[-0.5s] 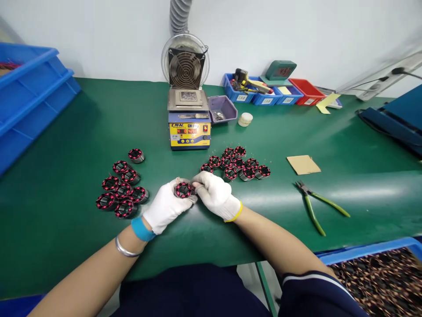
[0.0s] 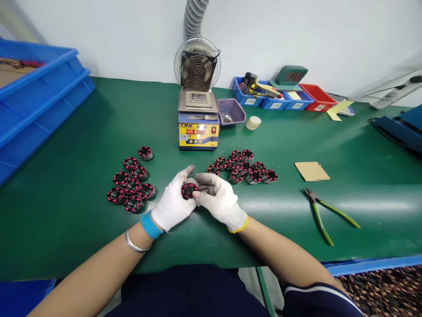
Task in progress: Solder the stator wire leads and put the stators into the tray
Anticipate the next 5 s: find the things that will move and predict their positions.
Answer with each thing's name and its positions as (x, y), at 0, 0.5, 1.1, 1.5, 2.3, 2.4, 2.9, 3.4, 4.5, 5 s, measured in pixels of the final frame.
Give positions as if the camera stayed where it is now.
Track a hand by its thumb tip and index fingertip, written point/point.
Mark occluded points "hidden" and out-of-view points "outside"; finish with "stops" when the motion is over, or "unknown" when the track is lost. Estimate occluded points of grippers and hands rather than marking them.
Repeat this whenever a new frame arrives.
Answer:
black and red wound stator: (189, 189) (202, 176) (203, 176) (215, 109) (199, 83) (199, 82) (185, 110) (177, 166) (206, 93) (206, 91)
left hand: (194, 195)/(192, 166) (180, 182)/(185, 186) (157, 165)/(166, 175) (202, 189)/(199, 182) (205, 202)/(203, 186) (205, 202)/(203, 186) (195, 180)/(181, 157) (183, 175)/(167, 154) (201, 199)/(195, 168) (200, 198)/(195, 168)
right hand: (193, 193)/(192, 178) (202, 181)/(207, 166) (202, 179)/(207, 166) (213, 113)/(218, 102) (200, 95)/(199, 83) (201, 94)/(199, 82) (185, 109)/(191, 101) (173, 165)/(180, 168) (207, 97)/(209, 86) (207, 95)/(208, 84)

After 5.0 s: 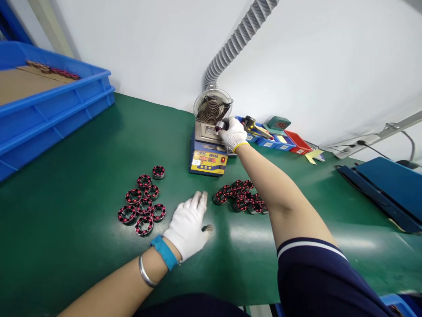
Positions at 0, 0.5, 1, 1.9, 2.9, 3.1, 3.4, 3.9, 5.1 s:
black and red wound stator: (220, 127) (217, 155) hidden hidden hidden hidden hidden hidden hidden
black and red wound stator: (158, 173) (158, 173) (158, 173) (202, 204) (208, 204) (209, 201) (206, 204) (208, 201) (206, 200)
left hand: (208, 224)/(205, 193) (203, 213)/(202, 188) (201, 221)/(216, 203) (208, 217)/(205, 194) (210, 212)/(203, 217) (199, 200)/(195, 208) (199, 209)/(198, 217) (200, 208)/(197, 212) (203, 202)/(195, 211)
right hand: (220, 130)/(222, 122) (217, 155)/(211, 146) (201, 184)/(195, 167) (208, 225)/(205, 198) (215, 212)/(215, 195) (217, 210)/(218, 193) (216, 211)/(215, 194) (219, 207)/(215, 193) (219, 210)/(219, 193)

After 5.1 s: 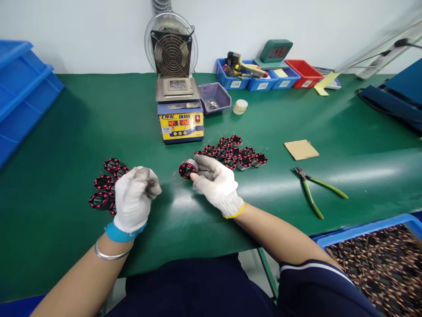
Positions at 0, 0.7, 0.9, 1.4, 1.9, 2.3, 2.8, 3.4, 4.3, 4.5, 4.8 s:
black and red wound stator: (188, 169) (186, 172) (191, 161) (179, 62) (177, 67) (169, 103) (165, 164) (187, 65) (186, 60) (184, 91) (188, 157)
left hand: (159, 171)/(158, 182) (171, 176)/(170, 182) (149, 172)/(150, 179) (189, 193)/(189, 181) (189, 193)/(187, 179) (177, 175)/(165, 154) (171, 172)/(154, 151) (190, 189)/(175, 158) (189, 189)/(177, 159) (188, 185)/(168, 155) (191, 186)/(171, 156)
right hand: (188, 175)/(191, 157) (187, 180)/(190, 159) (192, 168)/(195, 149) (182, 74)/(179, 55) (179, 80)/(176, 62) (167, 105)/(170, 86) (157, 159)/(166, 161) (184, 69)/(187, 59) (184, 62)/(190, 59) (181, 89)/(178, 91) (186, 157)/(184, 155)

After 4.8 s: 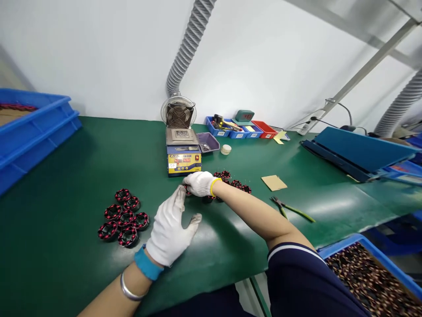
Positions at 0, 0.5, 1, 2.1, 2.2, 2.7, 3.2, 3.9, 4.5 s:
flat metal solder scraper: (184, 150) (186, 146) (196, 135) (194, 133) (194, 134) (193, 132) (190, 131) stops
left hand: (196, 212)/(183, 186) (195, 216)/(187, 192) (192, 218)/(188, 195) (189, 220)/(187, 195) (189, 221)/(188, 195) (189, 222)/(189, 196) (190, 224)/(189, 198) (190, 226)/(189, 199) (191, 227)/(190, 200)
right hand: (188, 188)/(185, 186) (192, 158)/(190, 146) (202, 137)/(199, 134) (198, 132)/(196, 132) (199, 131)/(197, 131) (198, 128)/(195, 129) (193, 130)/(190, 129) (194, 135)/(190, 132) (196, 134)/(192, 131)

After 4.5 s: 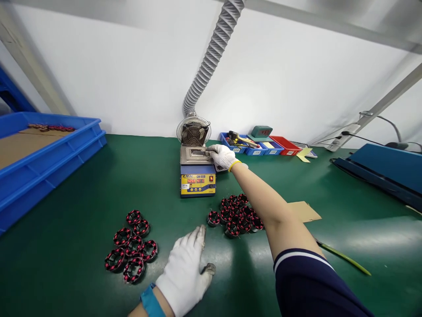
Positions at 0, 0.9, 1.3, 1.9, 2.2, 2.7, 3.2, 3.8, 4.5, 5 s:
flat metal solder scraper: (202, 151) (199, 152) (199, 151) (199, 150) (206, 153) (204, 154) (208, 157) (226, 154) (206, 163) (199, 170)
left hand: (204, 264)/(203, 228) (205, 264)/(203, 226) (205, 264)/(203, 227) (205, 264)/(203, 226) (205, 266)/(203, 228) (205, 264)/(202, 226) (205, 265)/(202, 227) (204, 263)/(203, 227) (207, 264)/(204, 227) (199, 236)/(191, 226)
right hand: (211, 152)/(207, 149) (204, 149)/(203, 149) (196, 142)/(196, 141) (201, 143)/(202, 142) (212, 150)/(211, 151) (206, 155)/(202, 154) (207, 158)/(204, 155) (230, 155)/(228, 154) (217, 166)/(212, 160) (197, 216)/(195, 203)

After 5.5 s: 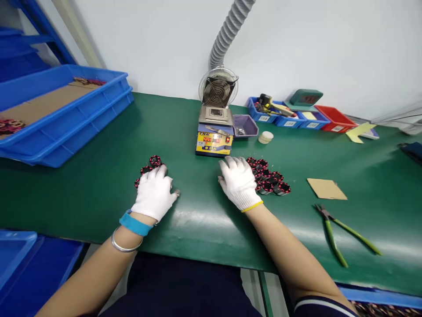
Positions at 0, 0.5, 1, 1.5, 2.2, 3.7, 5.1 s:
black and red wound stator: (188, 188) (208, 191) (206, 191) (211, 184) (215, 185) (227, 125) (201, 131)
left hand: (178, 187)/(170, 186) (207, 200)/(204, 167) (211, 198)/(206, 185) (209, 189)/(211, 175) (205, 179)/(201, 185) (212, 196)/(214, 188) (201, 174)/(190, 157)
right hand: (218, 179)/(218, 167) (204, 208)/(209, 171) (213, 204)/(210, 183) (209, 189)/(212, 174) (212, 190)/(214, 174) (224, 131)/(230, 116) (198, 134)/(204, 120)

